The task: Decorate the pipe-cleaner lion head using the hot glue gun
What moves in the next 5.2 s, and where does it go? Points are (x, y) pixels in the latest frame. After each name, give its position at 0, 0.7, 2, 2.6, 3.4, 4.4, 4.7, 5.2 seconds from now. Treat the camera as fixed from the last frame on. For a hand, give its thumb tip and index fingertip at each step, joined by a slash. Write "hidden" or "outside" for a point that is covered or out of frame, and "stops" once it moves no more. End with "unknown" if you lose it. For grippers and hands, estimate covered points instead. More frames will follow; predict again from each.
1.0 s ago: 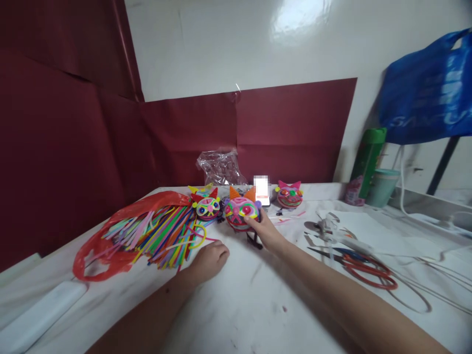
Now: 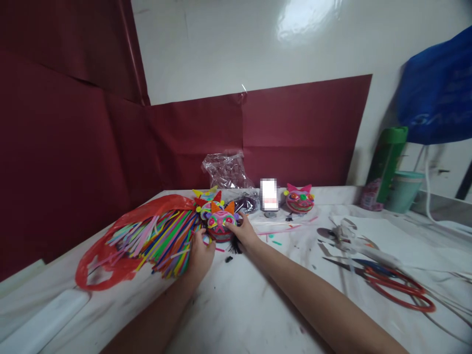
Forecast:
small black pipe-cleaner coil: (229, 260) (229, 260) (253, 273) (250, 268) (245, 270) stops
hot glue gun: (344, 234) (344, 234) (344, 234) (344, 234) (350, 237) (428, 240) (421, 241) (421, 241)
left hand: (213, 241)/(210, 233) (213, 241)/(209, 232) (253, 275)/(247, 267) (250, 272)/(247, 274) (247, 271)/(243, 270) (244, 273)/(249, 272) stops
right hand: (226, 222)/(233, 212) (233, 219)/(237, 216) (250, 266)/(254, 281) (250, 271)/(256, 280) (373, 251)/(369, 242) (434, 243)/(423, 235) (366, 265)/(350, 245) (348, 243)/(345, 238)

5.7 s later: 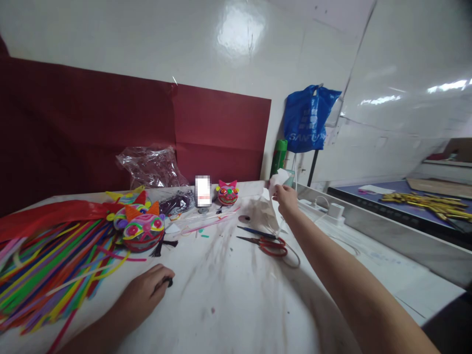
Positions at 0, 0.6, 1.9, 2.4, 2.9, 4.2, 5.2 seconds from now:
small black pipe-cleaner coil: (169, 281) hidden (170, 273) (189, 316) (189, 298) (212, 230) (212, 230)
white paper sheet with cutouts: (268, 205) (213, 299) (205, 299) stops
left hand: (165, 282)/(172, 284) (161, 281)/(169, 284) (167, 272)/(167, 271) (186, 318)/(187, 317) (186, 310)/(180, 319) (69, 257)/(68, 268) (37, 264)/(24, 274)
right hand: (267, 186)/(269, 184) (183, 242)/(183, 254) unknown

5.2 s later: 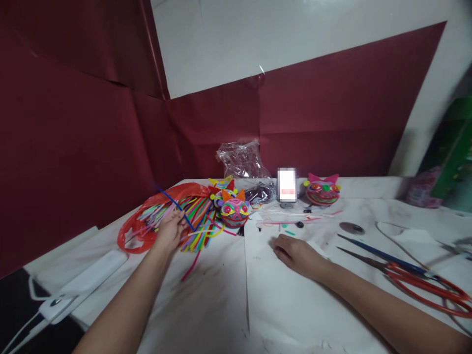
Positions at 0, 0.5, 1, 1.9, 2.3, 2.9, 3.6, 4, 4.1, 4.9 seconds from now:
blue pipe cleaner: (178, 206) (218, 212) (229, 251) (225, 261) stops
left hand: (185, 212)/(182, 215) (259, 227)/(253, 235) (259, 245)/(261, 252) (264, 249)/(262, 255) (259, 253)/(262, 259) (264, 248)/(260, 253) stops
right hand: (277, 249)/(277, 255) (266, 235)/(270, 246) (266, 241)/(269, 244) (264, 238)/(266, 244) (268, 250)/(268, 261) (263, 242)/(266, 248) (264, 246)/(266, 251) stops

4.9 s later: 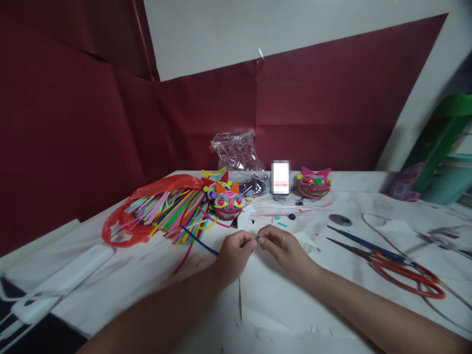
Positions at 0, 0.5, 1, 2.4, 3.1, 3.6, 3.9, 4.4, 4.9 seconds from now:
blue pipe cleaner: (215, 253) (214, 251) (215, 245) (216, 244) (214, 246) (214, 243) stops

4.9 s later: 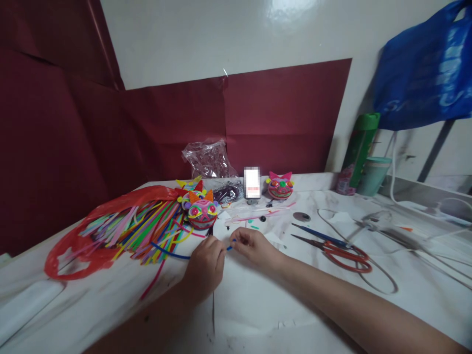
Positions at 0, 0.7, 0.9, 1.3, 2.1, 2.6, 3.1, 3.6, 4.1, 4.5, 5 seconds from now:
blue pipe cleaner: (184, 258) (186, 265) (182, 264) (184, 261) (184, 266) (220, 229) (254, 198) (221, 251) (217, 276) (224, 301) (219, 297)
left hand: (221, 248)/(224, 258) (225, 252)/(230, 255) (223, 250)/(225, 259) (224, 248)/(224, 261) (224, 247)/(225, 259) (213, 235)/(213, 241) (209, 224)/(208, 232) (207, 221)/(205, 238) (215, 230)/(213, 236) (228, 241)/(227, 251) (236, 249)/(235, 262)
right hand: (231, 243)/(233, 247) (227, 240)/(231, 243) (231, 247)/(232, 254) (232, 232)/(236, 240) (228, 237)/(233, 246) (256, 200)/(257, 209) (295, 168)/(299, 176) (244, 237)/(245, 239) (241, 322)/(241, 320) (229, 241)/(233, 245) (232, 229)/(236, 234)

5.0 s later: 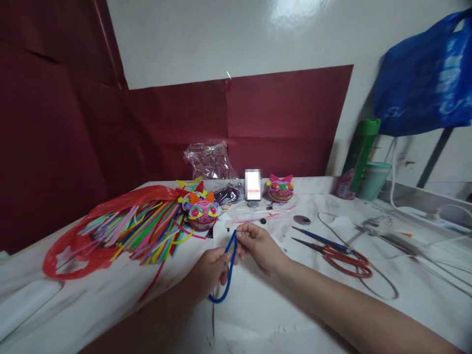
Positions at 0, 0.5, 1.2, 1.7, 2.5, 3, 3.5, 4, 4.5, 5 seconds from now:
blue pipe cleaner: (220, 300) (214, 303) (208, 310) (202, 310) (205, 294) (210, 297) (211, 315) (227, 234) (230, 221) (224, 239)
left hand: (238, 251)/(235, 264) (237, 252)/(234, 265) (228, 253)/(229, 259) (229, 250)/(227, 261) (229, 250)/(226, 260) (226, 248)/(227, 257) (233, 257)/(232, 261) (220, 242)/(215, 254) (210, 230)/(207, 237) (226, 250)/(220, 229)
right hand: (234, 231)/(237, 236) (233, 233)/(236, 239) (226, 245)/(230, 251) (231, 247)/(230, 252) (231, 245)/(233, 252) (228, 244)/(229, 245) (231, 246)/(232, 256) (247, 217)/(251, 223) (256, 206)/(261, 213) (242, 225)/(246, 232)

